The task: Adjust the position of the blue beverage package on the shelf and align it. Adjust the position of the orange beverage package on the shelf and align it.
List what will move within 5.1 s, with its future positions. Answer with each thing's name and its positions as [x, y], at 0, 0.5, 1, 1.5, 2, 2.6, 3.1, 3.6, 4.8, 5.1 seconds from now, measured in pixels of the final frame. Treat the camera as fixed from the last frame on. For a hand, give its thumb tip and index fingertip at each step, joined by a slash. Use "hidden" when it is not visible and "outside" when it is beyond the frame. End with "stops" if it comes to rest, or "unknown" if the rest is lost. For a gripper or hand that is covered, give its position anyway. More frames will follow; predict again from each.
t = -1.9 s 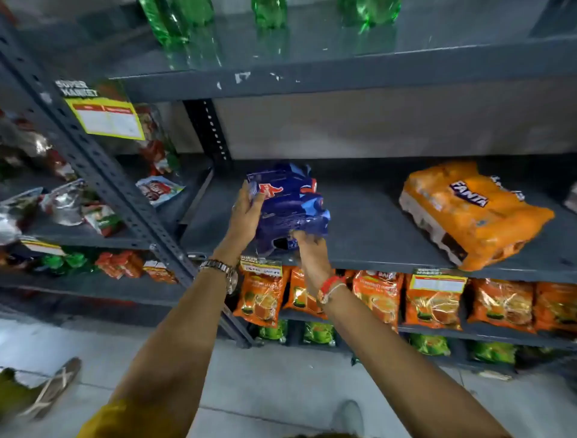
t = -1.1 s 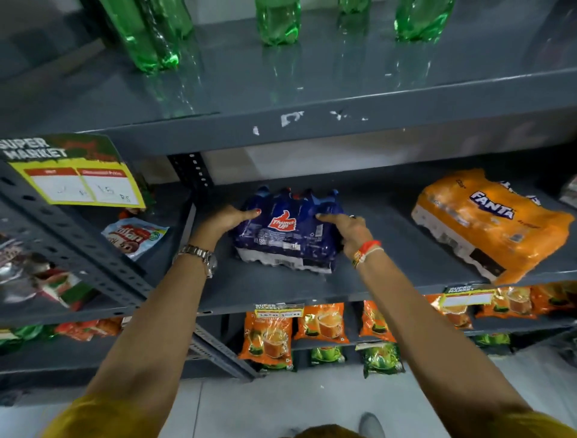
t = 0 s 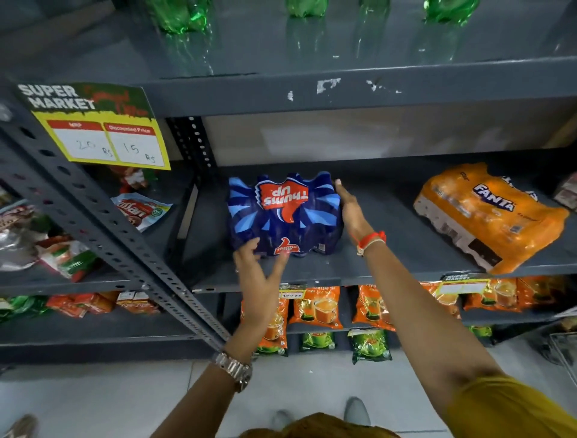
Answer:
blue Thums Up bottle pack: [284, 214] [291, 211] [260, 211] [260, 210] [258, 212] [252, 213] stops
orange Fanta bottle pack: [490, 217] [490, 217] [490, 217] [490, 217] [490, 217] [483, 209] [454, 210] [451, 193] [460, 199] [459, 199]
left hand: [285, 250]/[260, 238] [263, 190]/[272, 195] [257, 187]/[261, 184] [232, 173]/[223, 151] [213, 208]/[200, 202] [355, 196]/[356, 177] [457, 185]/[434, 187] [448, 220]/[434, 203] [508, 172]/[472, 181] [485, 165]/[448, 139]
right hand: [335, 182]/[317, 188] [327, 227]/[326, 224] [240, 269]/[233, 234] [296, 238]/[295, 220] [305, 221]/[308, 206] [510, 220]/[538, 211] [527, 208]/[536, 214] [519, 217]/[535, 181] [478, 249]/[473, 233] [485, 231]/[477, 211]

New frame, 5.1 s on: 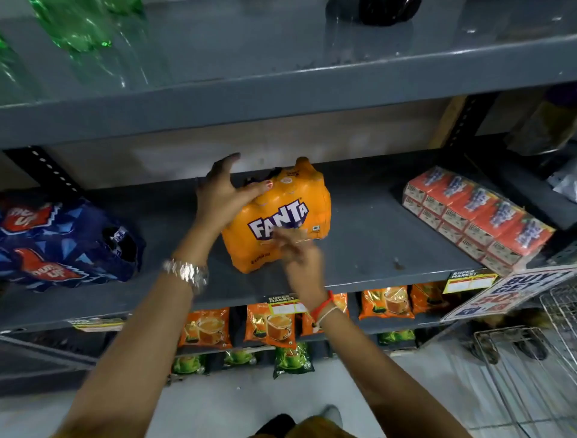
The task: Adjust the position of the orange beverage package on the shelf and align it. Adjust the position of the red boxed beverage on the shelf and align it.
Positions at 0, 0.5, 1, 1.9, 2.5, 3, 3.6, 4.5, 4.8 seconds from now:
red Maaza carton pack: [477, 219] [477, 219] [477, 219] [458, 211] [452, 208] [453, 206] [461, 212] stops
left hand: [268, 185]/[242, 158] [225, 220]/[219, 212] [218, 238]/[209, 228] [419, 191]/[406, 198] [412, 211]/[406, 209] [420, 228]/[411, 215] [443, 245]/[423, 237] [415, 208]/[401, 201] [427, 239]/[446, 244]
right hand: [286, 251]/[276, 231] [329, 212]/[325, 211] [367, 233]/[371, 223] [511, 231]/[517, 228] [521, 196]/[526, 182] [507, 210]/[506, 195] [528, 211]/[517, 190] [507, 224]/[505, 211] [514, 186]/[504, 190]

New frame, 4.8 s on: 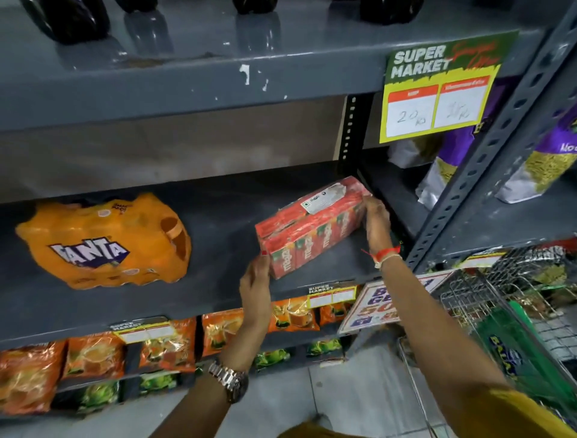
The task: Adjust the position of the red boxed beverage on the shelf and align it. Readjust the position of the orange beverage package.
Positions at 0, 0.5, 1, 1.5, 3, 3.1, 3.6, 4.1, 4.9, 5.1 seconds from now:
orange Fanta bottle pack: [105, 241] [105, 241] [105, 241] [105, 241] [90, 270] [89, 270] [93, 268] [92, 269] [101, 267] [101, 267]
red Maaza carton pack: [313, 226] [321, 233] [325, 244] stops
left hand: [268, 256]/[281, 261] [258, 243]/[267, 249] [259, 261]/[268, 265] [230, 268]/[236, 258] [23, 284]/[31, 277] [21, 283]/[33, 276] [22, 283]/[37, 275] [23, 282]/[31, 276] [32, 287]/[44, 272] outside
right hand: [363, 199]/[355, 203] [378, 226]/[378, 230] [384, 237]/[381, 240] [385, 270]/[385, 265] [141, 260]/[153, 247] [139, 260]/[151, 249] [141, 261]/[155, 249] [139, 262]/[151, 250] [146, 275]/[173, 260] [102, 320]/[108, 317]

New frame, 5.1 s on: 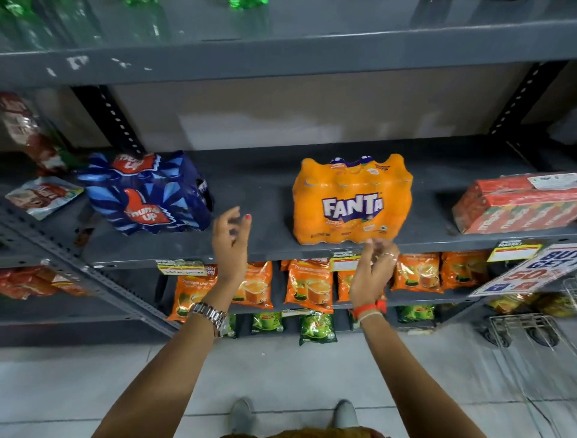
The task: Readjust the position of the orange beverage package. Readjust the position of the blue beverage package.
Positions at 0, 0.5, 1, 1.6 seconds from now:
blue Thums Up bottle pack: [144, 191] [148, 194] [168, 202] [165, 209]
left hand: [247, 219]/[241, 209] [105, 194]/[92, 187] [119, 207]/[119, 204] [114, 215]/[114, 210]
right hand: [369, 240]/[370, 238] [171, 199]/[190, 189] [195, 204]/[210, 196] [191, 211]/[211, 200]

